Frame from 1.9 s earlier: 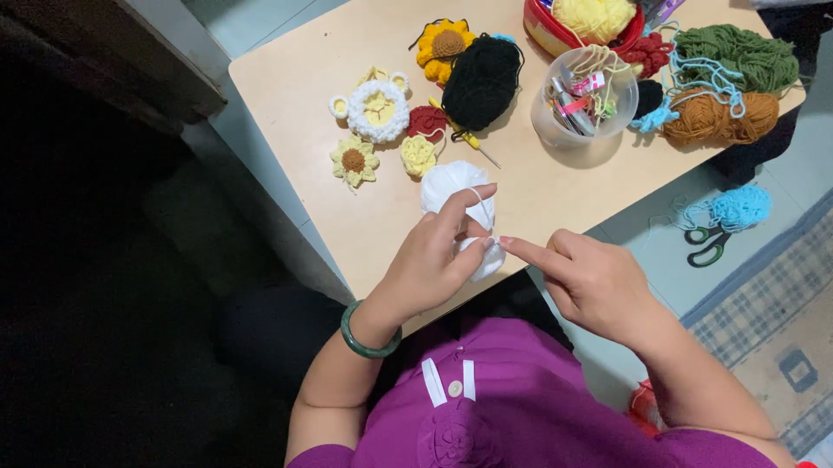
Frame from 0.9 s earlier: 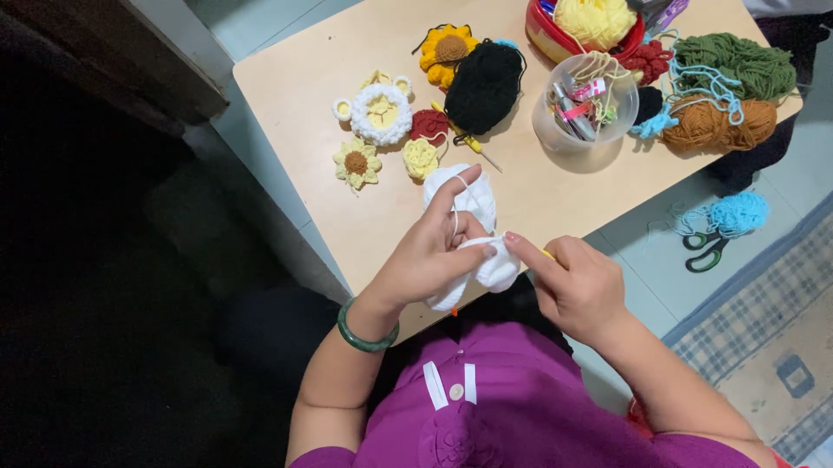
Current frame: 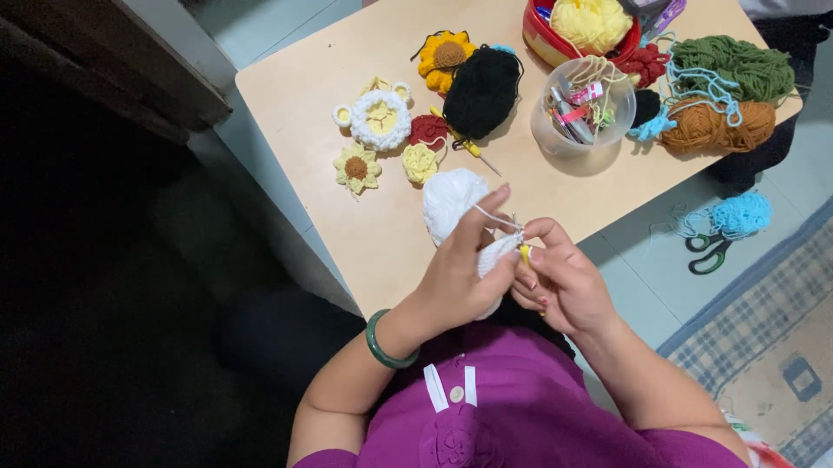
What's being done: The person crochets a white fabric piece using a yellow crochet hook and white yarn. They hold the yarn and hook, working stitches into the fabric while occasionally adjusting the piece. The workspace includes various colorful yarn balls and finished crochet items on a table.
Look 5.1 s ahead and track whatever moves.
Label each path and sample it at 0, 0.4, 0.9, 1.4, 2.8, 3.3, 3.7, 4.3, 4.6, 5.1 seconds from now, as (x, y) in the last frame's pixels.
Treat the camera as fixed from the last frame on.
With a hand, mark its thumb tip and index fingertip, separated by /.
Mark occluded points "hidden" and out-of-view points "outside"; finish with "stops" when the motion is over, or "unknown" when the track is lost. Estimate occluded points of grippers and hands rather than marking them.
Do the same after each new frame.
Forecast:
white crochet fabric piece: (496, 257) (490, 262) (489, 277) (483, 278) (487, 277) (490, 253) (492, 265) (497, 260) (499, 269) (495, 278)
left hand: (515, 255)/(505, 187) (502, 252)/(501, 178) (500, 256)/(490, 174) (490, 260)/(490, 176) (491, 259)/(496, 196) (497, 247)/(503, 191) (505, 252)/(474, 178) (496, 247)/(500, 173) (502, 253)/(514, 190) (510, 260)/(496, 177)
right hand: (528, 256)/(522, 231) (534, 264)/(530, 243) (529, 259)/(533, 245) (544, 256)/(538, 254) (561, 265)/(518, 250) (559, 263)/(518, 240) (529, 256)/(520, 234) (559, 265)/(522, 241) (542, 267)/(520, 244) (533, 263)/(539, 242)

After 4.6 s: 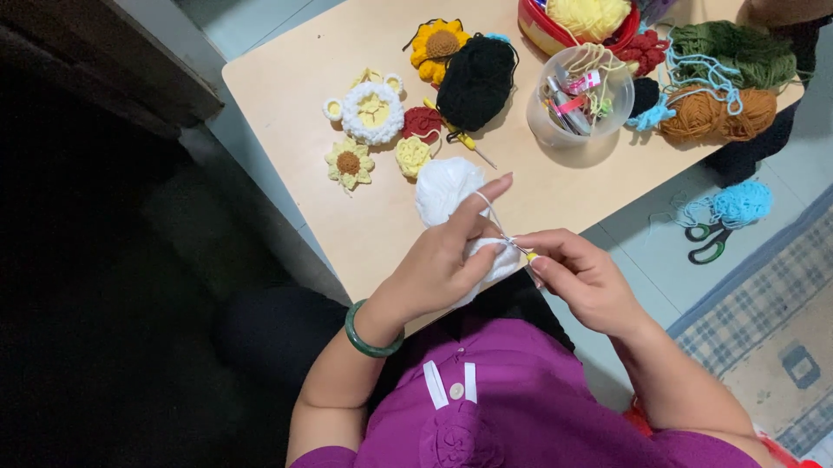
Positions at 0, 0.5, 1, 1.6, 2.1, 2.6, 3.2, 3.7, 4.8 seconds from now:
white crochet fabric piece: (492, 264) (489, 273) (478, 278) (477, 283) (484, 273) (482, 263) (482, 247) (477, 265) (480, 269)
yellow crochet hook: (531, 257) (528, 247) (533, 250) (541, 265) (537, 257) (527, 252) (515, 247) hidden (543, 256)
left hand: (496, 248)/(506, 183) (504, 255)/(489, 170) (490, 260)/(486, 169) (491, 270)/(502, 193) (489, 252)/(493, 185) (490, 250)/(495, 191) (494, 235)/(446, 177) (492, 238)/(446, 157) (486, 252)/(487, 176)
right hand: (537, 261)/(515, 238) (528, 257)/(534, 235) (541, 248)/(531, 246) (548, 272)/(532, 252) (544, 261)/(516, 242) (564, 263)/(518, 247) (519, 249)/(511, 220) (524, 244)/(506, 226) (552, 260)/(520, 239)

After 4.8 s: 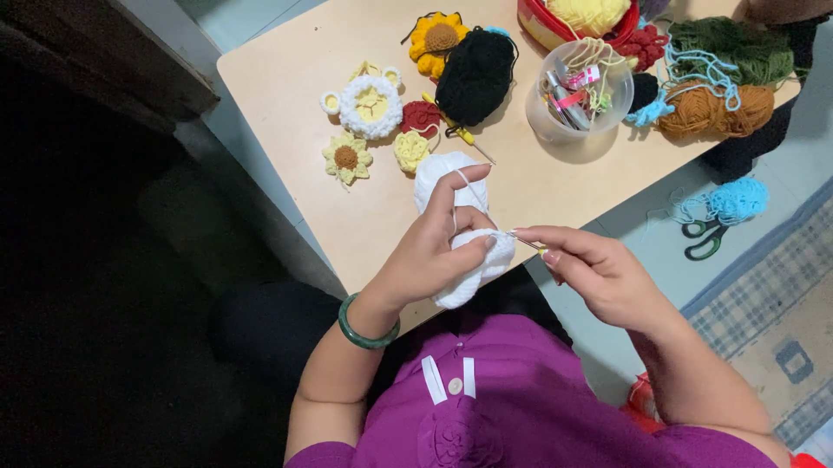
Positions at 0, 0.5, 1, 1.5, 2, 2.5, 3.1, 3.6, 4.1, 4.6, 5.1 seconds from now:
white crochet fabric piece: (479, 265) (497, 240) (480, 278) (473, 280) (481, 289) (490, 271) (484, 254) (481, 260) (476, 255) (479, 257) (480, 269)
yellow crochet hook: (541, 252) (526, 247) (525, 243) (532, 251) (543, 265) (537, 254) (524, 245) (514, 238) (549, 247) (531, 257) (528, 245)
left hand: (485, 248)/(486, 172) (502, 243)/(525, 198) (497, 261)/(491, 167) (484, 259)/(497, 174) (493, 273)/(513, 200) (494, 249)/(492, 184) (492, 241)/(488, 184) (493, 234)/(448, 165) (487, 239)/(467, 154) (492, 250)/(487, 171) (496, 255)/(486, 172)
right hand: (550, 256)/(518, 236) (532, 249)/(509, 219) (532, 251)/(521, 239) (542, 250)/(530, 248) (554, 269)/(534, 252) (543, 257)/(520, 238) (563, 260)/(520, 238) (519, 241)/(510, 218) (549, 253)/(512, 230) (537, 255)/(509, 234) (527, 252)/(528, 236)

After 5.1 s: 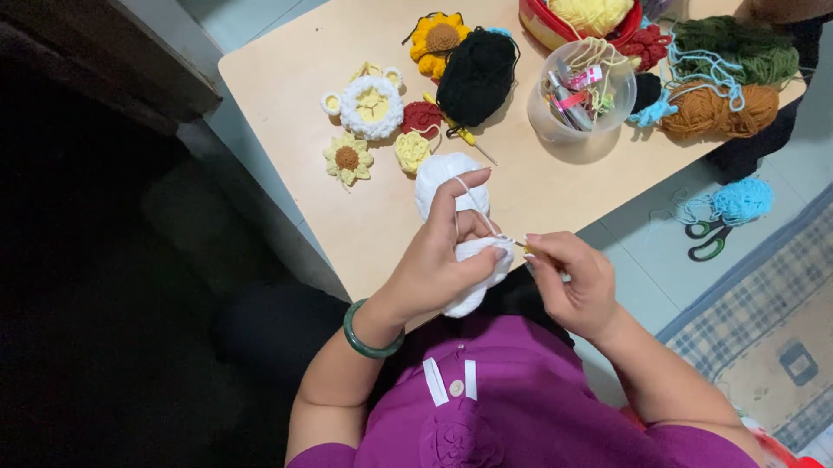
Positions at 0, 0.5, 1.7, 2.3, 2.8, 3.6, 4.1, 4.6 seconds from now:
white crochet fabric piece: (480, 272) (472, 277) (486, 275) (488, 243) (484, 269) (482, 263) (502, 241) (482, 264)
yellow crochet hook: (528, 247) (529, 251) hidden hidden hidden (546, 255) (529, 248) (530, 241)
left hand: (496, 258)/(486, 175) (484, 262)/(491, 191) (491, 252)/(490, 195) (495, 239)/(492, 191) (492, 241)/(470, 168) (496, 249)/(500, 184) (514, 248)/(531, 195) (497, 256)/(506, 184)
right hand: (527, 255)/(528, 238) (547, 252)/(533, 253) (560, 258)/(517, 243) (546, 251)/(513, 225) (537, 247)/(511, 231) (554, 259)/(522, 235) (532, 245)/(521, 227) (533, 251)/(527, 238)

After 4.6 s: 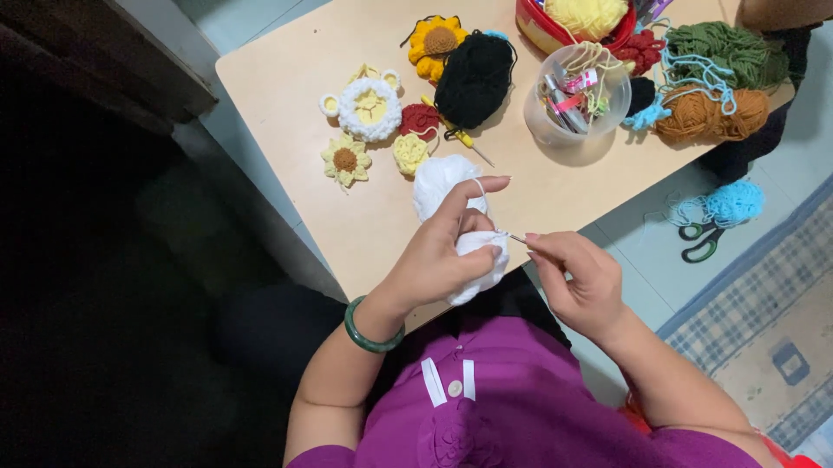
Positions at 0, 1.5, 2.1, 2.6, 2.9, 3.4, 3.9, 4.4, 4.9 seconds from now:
white crochet fabric piece: (480, 264) (498, 266) (498, 269) (500, 239) (501, 220) (496, 222) (495, 234) (495, 234) (473, 228)
yellow crochet hook: (527, 242) (549, 245) (542, 249) (554, 225) (554, 212) (539, 225) (541, 238) (546, 238) (536, 240)
white yarn ball: (448, 187) (448, 187) (448, 187) (448, 187) (448, 187) (448, 187) (448, 187) (450, 211) (451, 233)
left hand: (495, 256)/(504, 185) (491, 244)/(502, 185) (499, 240)/(507, 177) (476, 242)/(485, 171) (455, 218)/(477, 152) (464, 218)/(462, 161) (472, 223)/(465, 155) (480, 256)/(466, 155) (446, 243)/(430, 144)
right hand: (530, 251)/(524, 239) (528, 241)/(540, 242) (516, 253)/(525, 226) (538, 237)/(534, 214) (550, 220)/(544, 200) (501, 254)/(510, 213) (514, 269)/(511, 261) (521, 276)/(509, 260) (511, 250)/(507, 242)

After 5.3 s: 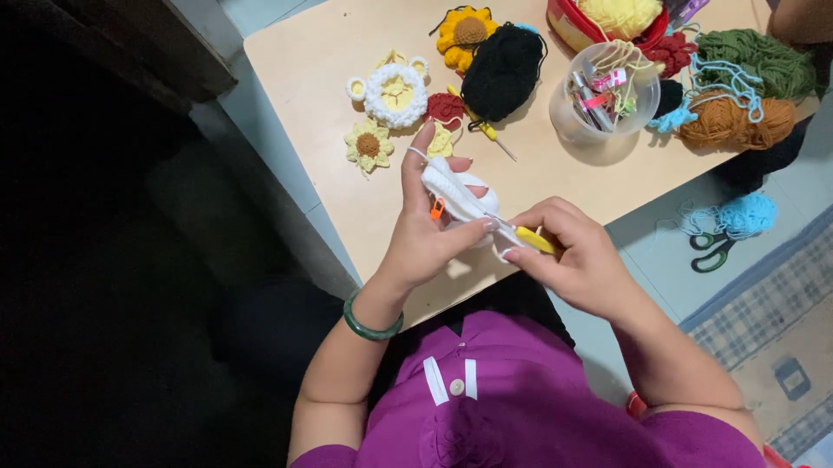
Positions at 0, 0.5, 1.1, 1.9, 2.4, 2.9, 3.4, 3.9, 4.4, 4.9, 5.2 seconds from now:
white crochet fabric piece: (471, 211) (486, 220) (484, 291) (499, 258) (496, 254) (484, 247) (486, 249) (486, 254) (482, 258) (486, 251) (502, 238)
yellow crochet hook: (532, 238) (550, 220) (549, 256) (547, 237) (546, 223) (526, 221) (525, 233) hidden hidden hidden hidden
white yarn ball: (472, 222) (471, 217) (469, 212) (454, 199) stops
left hand: (487, 229)/(423, 132) (468, 223)/(448, 130) (467, 244)/(482, 216) (490, 288)/(500, 237) (504, 238)/(507, 191) (491, 224)/(498, 190) (489, 218)/(495, 194) (489, 226)/(497, 202) (488, 230)/(499, 209) (488, 224)/(499, 198) (498, 223)/(507, 193)
right hand: (509, 248)/(508, 228) (528, 230)/(520, 219) (530, 277)/(528, 278) (532, 254)/(529, 247) (525, 240)/(524, 216) (523, 225)/(510, 202) (526, 228)/(508, 217) (545, 234)/(509, 228) (549, 245)/(511, 236) (547, 239)/(515, 224) (538, 232)/(516, 212)

